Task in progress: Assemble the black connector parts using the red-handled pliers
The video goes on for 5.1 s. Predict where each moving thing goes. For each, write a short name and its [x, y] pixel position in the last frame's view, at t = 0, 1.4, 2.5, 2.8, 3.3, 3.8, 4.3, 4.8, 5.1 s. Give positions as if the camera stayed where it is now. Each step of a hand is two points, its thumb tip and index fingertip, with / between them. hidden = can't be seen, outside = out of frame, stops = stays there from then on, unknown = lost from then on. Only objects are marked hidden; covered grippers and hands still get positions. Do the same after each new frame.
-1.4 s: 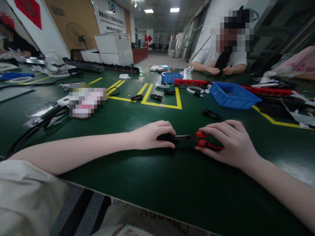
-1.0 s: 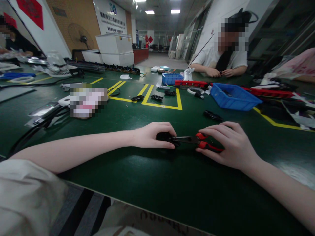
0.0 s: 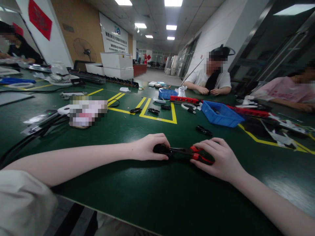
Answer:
right hand: [193, 159]/[194, 148] [194, 161]/[193, 149] [196, 156]/[194, 146] [196, 156]/[194, 145] [196, 155]/[196, 144] [196, 156]/[194, 143] [197, 153]/[194, 142] [200, 151]/[192, 139] [199, 153]/[193, 143]

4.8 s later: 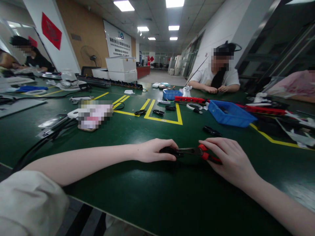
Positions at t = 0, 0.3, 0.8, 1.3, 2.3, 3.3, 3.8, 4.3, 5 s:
right hand: [209, 154]/[199, 141] [208, 156]/[201, 145] [207, 157]/[203, 148] [208, 155]/[204, 145] [205, 162]/[202, 153] [204, 163]/[201, 155] [204, 163]/[201, 154] stops

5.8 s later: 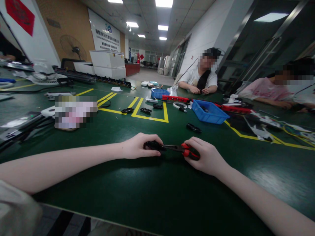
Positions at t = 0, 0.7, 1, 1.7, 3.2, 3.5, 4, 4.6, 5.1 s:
left hand: [161, 156]/[163, 148] [160, 155]/[162, 149] [160, 155]/[162, 149] [160, 153]/[162, 148] [159, 152]/[161, 143] [159, 152]/[161, 143] [159, 151]/[162, 147] [157, 153]/[162, 149] [156, 148]/[158, 151]

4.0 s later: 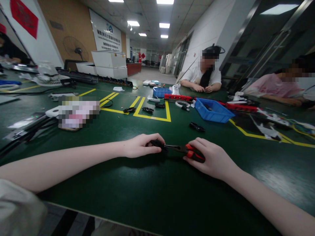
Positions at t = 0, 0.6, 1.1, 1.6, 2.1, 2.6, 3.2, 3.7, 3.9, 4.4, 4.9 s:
black connector: [157, 144] [156, 148] [157, 150] [157, 150] [158, 152] [157, 149] [155, 151] [157, 152] [163, 148] [166, 149] [167, 149]
left hand: [162, 151]/[164, 146] [160, 152]/[164, 149] [159, 148]/[161, 151] [159, 148]/[161, 150] [158, 146]/[161, 150] [156, 151]/[164, 151] [162, 159]/[167, 139] [162, 160]/[161, 152] [172, 158]/[165, 150] [174, 159]/[167, 147] [168, 152]/[169, 148]
right hand: [186, 157]/[187, 149] [187, 159]/[187, 148] [187, 159]/[185, 146] [182, 157]/[182, 144] [180, 158]/[181, 146] [182, 158]/[182, 146] [181, 159]/[181, 147] [181, 158]/[184, 144] [185, 153]/[188, 140] [189, 152]/[192, 139] [188, 153]/[190, 140]

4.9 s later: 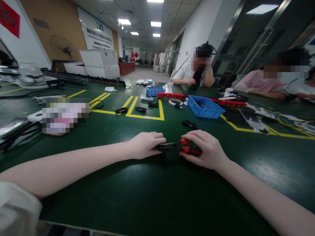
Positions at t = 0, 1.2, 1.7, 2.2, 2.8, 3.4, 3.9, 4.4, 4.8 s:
red-handled pliers: [181, 146] [186, 142] [185, 146] [183, 152] [185, 147] [185, 147] [184, 146] [185, 141] [187, 139]
black connector: [160, 148] [163, 146] [163, 151] [162, 156] [162, 152] [162, 151] [161, 148] [160, 141] [159, 139]
left hand: [161, 151]/[162, 147] [167, 154]/[168, 145] [167, 161]/[163, 151] [167, 163]/[164, 152] [166, 158]/[165, 150] [165, 158]/[165, 150] [166, 158]/[165, 148] [164, 148]/[166, 137] [163, 145]/[164, 137]
right hand: [180, 151]/[182, 138] [185, 147]/[185, 134] [185, 151]/[183, 138] [183, 157]/[181, 147] [185, 152]/[185, 141] [185, 153]/[184, 142] [184, 152]/[185, 143] [185, 146]/[187, 138] [185, 144]/[188, 137]

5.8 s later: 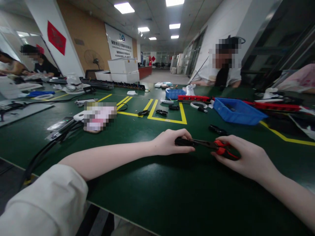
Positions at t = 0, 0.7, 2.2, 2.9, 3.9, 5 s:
red-handled pliers: [216, 147] [218, 143] [216, 151] [214, 154] [214, 152] [212, 154]
black connector: [184, 142] [184, 142] [186, 149] [187, 151] stops
left hand: [194, 151]/[190, 142] [193, 149]/[189, 142] [193, 161]/[193, 149] [194, 161]/[193, 153] [194, 160]/[193, 152] [191, 158]/[192, 157]
right hand: [214, 153]/[215, 143] [222, 147]/[217, 136] [217, 156]/[216, 151] [215, 158]/[218, 156] [213, 155]/[216, 153] [211, 158]/[213, 152]

